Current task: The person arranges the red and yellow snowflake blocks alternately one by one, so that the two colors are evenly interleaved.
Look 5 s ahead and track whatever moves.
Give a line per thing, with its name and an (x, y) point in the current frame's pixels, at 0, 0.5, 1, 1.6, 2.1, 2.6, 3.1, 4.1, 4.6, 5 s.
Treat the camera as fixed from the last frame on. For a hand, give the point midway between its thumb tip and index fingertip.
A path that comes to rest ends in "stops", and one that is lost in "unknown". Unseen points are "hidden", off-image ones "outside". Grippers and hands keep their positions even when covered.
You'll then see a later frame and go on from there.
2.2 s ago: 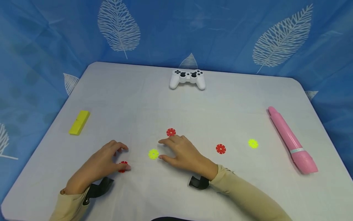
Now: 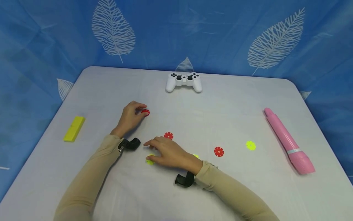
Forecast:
yellow snowflake block: (151, 160) (151, 160) (151, 160) (151, 160) (149, 161) (148, 161) (153, 149) (158, 114) (155, 112) (155, 112)
right hand: (146, 153) (148, 155) (150, 159) (150, 161) (148, 163) (147, 164) (152, 149) (159, 112) (156, 110) (155, 110)

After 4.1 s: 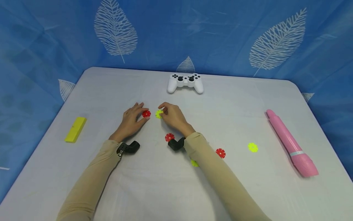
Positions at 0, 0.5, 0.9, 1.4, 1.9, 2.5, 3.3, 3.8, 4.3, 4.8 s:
right hand: (161, 112) (157, 110) (156, 110) (157, 111) (155, 124) (155, 124) (174, 132) (177, 138) (173, 138) (170, 140)

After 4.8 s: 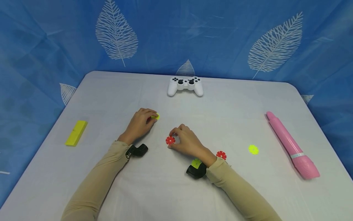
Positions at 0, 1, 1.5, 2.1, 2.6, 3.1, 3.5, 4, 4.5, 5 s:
red snowflake block: (170, 141) (169, 140) (170, 141) (171, 141) (173, 137) (171, 127) (168, 117) (164, 114) stops
right hand: (170, 142) (169, 142) (166, 144) (167, 145) (171, 139) (171, 127) (168, 116) (163, 112) stops

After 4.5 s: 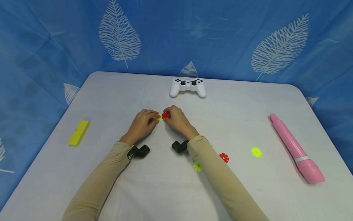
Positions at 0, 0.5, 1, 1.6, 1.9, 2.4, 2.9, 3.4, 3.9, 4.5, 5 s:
left hand: (160, 119) (160, 119) (160, 119) (161, 119) (163, 119) (171, 117) stops
right hand: (165, 115) (166, 116) (166, 116) (167, 118) (169, 125) (182, 144) (196, 160) (198, 167) stops

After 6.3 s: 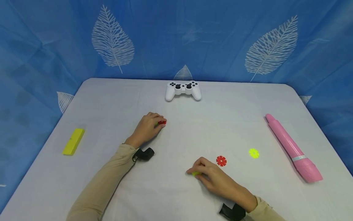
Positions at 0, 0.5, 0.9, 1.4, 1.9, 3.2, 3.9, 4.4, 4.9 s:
yellow snowflake block: (196, 174) (198, 175) (198, 170) (194, 161) (183, 131) (170, 119) (170, 120) stops
right hand: (193, 176) (193, 178) (194, 174) (193, 162) (183, 132) (170, 118) (170, 120) (170, 122) (173, 127)

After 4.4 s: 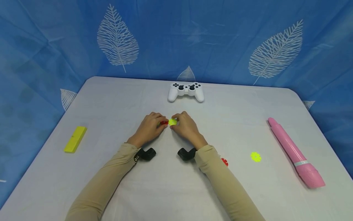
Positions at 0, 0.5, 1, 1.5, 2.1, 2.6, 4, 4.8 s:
left hand: (168, 123) (171, 122) (176, 122) stops
right hand: (173, 122) (176, 128) (192, 141) (214, 155) (226, 164) stops

